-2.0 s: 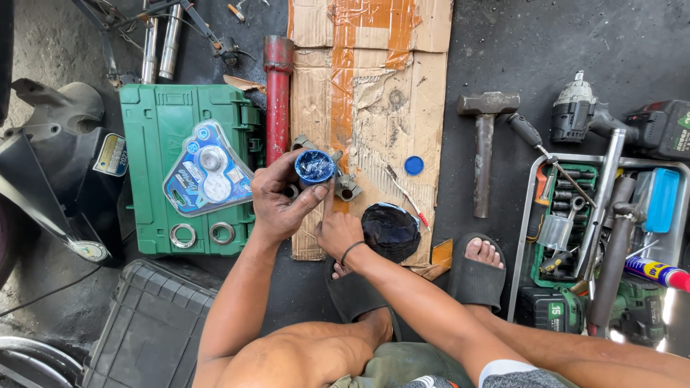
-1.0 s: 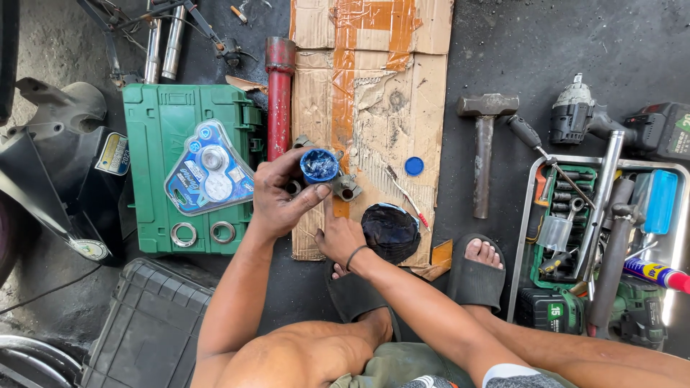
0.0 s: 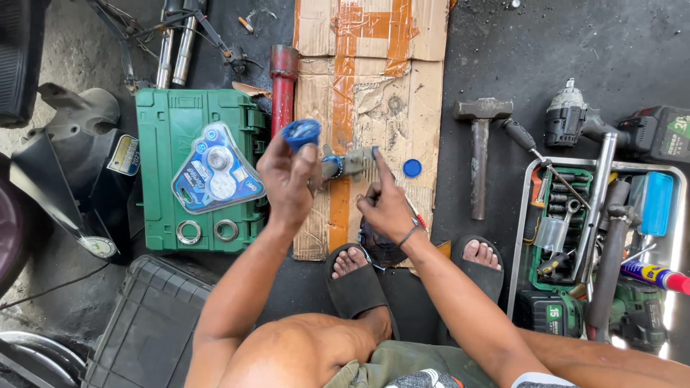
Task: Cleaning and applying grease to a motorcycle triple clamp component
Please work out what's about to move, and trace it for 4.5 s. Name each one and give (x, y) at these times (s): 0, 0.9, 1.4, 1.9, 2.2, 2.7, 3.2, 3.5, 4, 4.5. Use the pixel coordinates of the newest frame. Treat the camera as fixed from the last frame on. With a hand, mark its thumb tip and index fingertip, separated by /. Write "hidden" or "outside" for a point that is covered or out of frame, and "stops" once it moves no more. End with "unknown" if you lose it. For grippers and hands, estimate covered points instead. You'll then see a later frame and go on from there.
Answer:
small blue grease jar: (302, 134) (359, 139) (359, 136) (339, 117) (331, 114) stops
metal triple clamp with steering stem: (336, 166) (337, 162) (338, 159) (340, 149) (351, 141) (349, 135) (353, 136) (351, 139) stops
left hand: (317, 154)/(321, 136) (371, 152)/(354, 124) (370, 147)/(356, 121) (354, 133)/(335, 108) (346, 127)/(328, 103) stops
right hand: (363, 199)/(376, 152) (382, 180)/(359, 142) (380, 204)/(362, 141) (415, 196)/(385, 142) (360, 185)/(357, 147) (342, 195)/(344, 153) (345, 199)/(346, 161) (350, 199)/(347, 164) (351, 193)/(345, 154) (348, 198)/(351, 155)

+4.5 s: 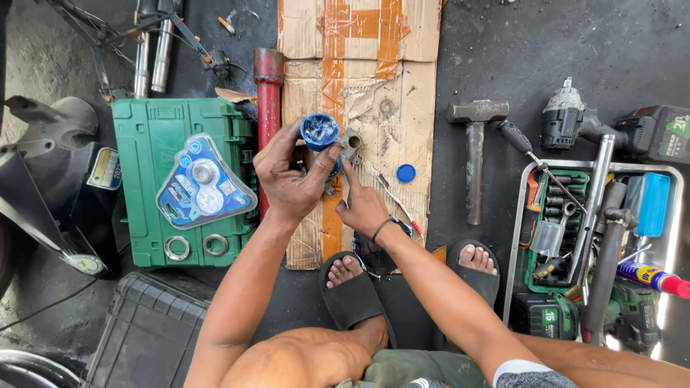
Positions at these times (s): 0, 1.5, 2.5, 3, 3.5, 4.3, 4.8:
metal triple clamp with steering stem: (339, 160) (337, 176) (330, 172) (334, 168) (334, 164) stops
right hand: (341, 206)/(343, 161) (337, 192)/(338, 163) (329, 208)/(339, 162) (337, 208)/(343, 163) (336, 214)/(349, 171) (354, 197)/(340, 156) (352, 191)/(331, 155)

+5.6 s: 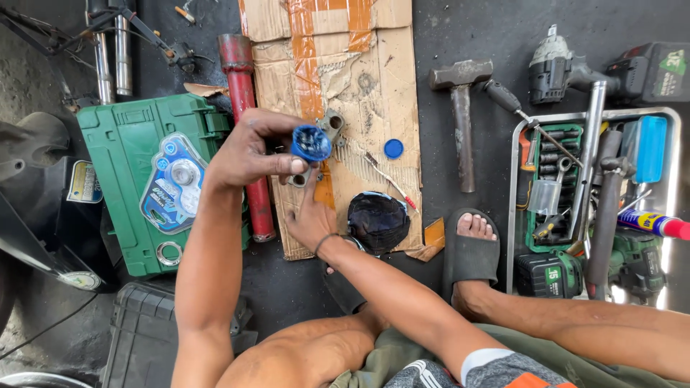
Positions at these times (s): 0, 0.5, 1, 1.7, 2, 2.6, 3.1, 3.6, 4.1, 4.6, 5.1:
small blue grease jar: (312, 143) (285, 111) (261, 131) (281, 130) (285, 128) (277, 133) (296, 172) (279, 122) (302, 156) (301, 152) (303, 145)
metal triple clamp with steering stem: (319, 151) (310, 160) (295, 163) (282, 164) (280, 166) (294, 165) (285, 146) (322, 141) (321, 132) (321, 130) (324, 127)
left hand: (308, 160)/(317, 134) (299, 131)/(298, 109) (274, 136)/(246, 120) (298, 134)/(268, 121) (296, 130)/(272, 119) (292, 139)/(265, 125) (306, 190)/(305, 154) (316, 135)/(294, 118) (328, 162)/(299, 144) (326, 158)/(301, 141) (327, 152)/(300, 137)
right hand: (288, 214)/(315, 169) (355, 175)/(384, 125) (352, 172)/(340, 106) (313, 184)/(281, 131) (319, 177)/(291, 126) (373, 181)/(342, 138) (343, 181)/(331, 145) (348, 186)/(339, 138) (314, 179)/(321, 130) (339, 182)/(327, 143) (338, 180)/(322, 135)

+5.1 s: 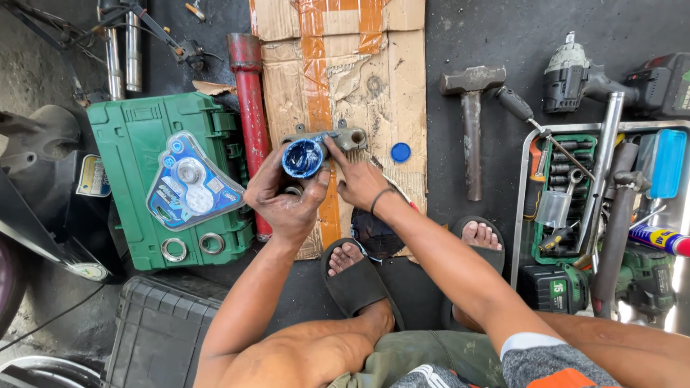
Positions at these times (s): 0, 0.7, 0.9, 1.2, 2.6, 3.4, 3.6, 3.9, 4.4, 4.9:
small blue grease jar: (303, 158) (303, 161) (304, 162) (302, 160) (301, 140) (318, 147) (320, 149) (321, 141) (322, 118) (321, 119)
metal triple clamp with steering stem: (325, 141) (321, 144) (320, 145) (319, 145) (324, 147) (301, 165) (300, 170) (300, 164) (311, 152) (312, 151)
left hand: (326, 166)/(300, 150) (329, 169)/(303, 152) (328, 168)/(303, 153) (328, 166)/(303, 149) (323, 149)/(300, 130) (332, 151)/(305, 132) (331, 148)/(308, 134) (328, 144)/(308, 131) (332, 129)/(310, 111) (327, 127)/(312, 109)
right hand: (341, 187)/(326, 141) (324, 182)/(317, 135) (332, 191)/(325, 144) (343, 181)/(325, 142) (328, 190)/(331, 152) (343, 180)/(314, 149) (343, 191)/(320, 150) (343, 202)/(329, 149) (365, 189)/(355, 156) (327, 192)/(331, 148)

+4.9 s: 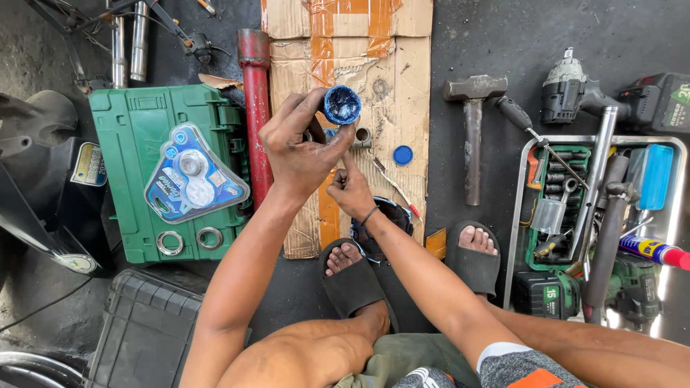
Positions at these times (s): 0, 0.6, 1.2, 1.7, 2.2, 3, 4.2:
small blue grease jar: (341, 106) (341, 110) (340, 108) (340, 112) (339, 115) (342, 136) (303, 94)
metal triple clamp with steering stem: (330, 137) (328, 137) (326, 135) (328, 138) (327, 141) (317, 139) (328, 151)
left hand: (345, 114)/(334, 95) (346, 118)/(332, 97) (348, 118)/(332, 100) (344, 120)/(331, 101) (344, 123)/(331, 102) (345, 153)/(351, 116) (324, 106)/(306, 88)
right hand: (331, 187)/(337, 143) (329, 193)/(342, 154) (315, 196)/(328, 176) (321, 183)/(331, 165) (298, 200)/(313, 176) (299, 201)/(328, 166) (324, 189)/(346, 145)

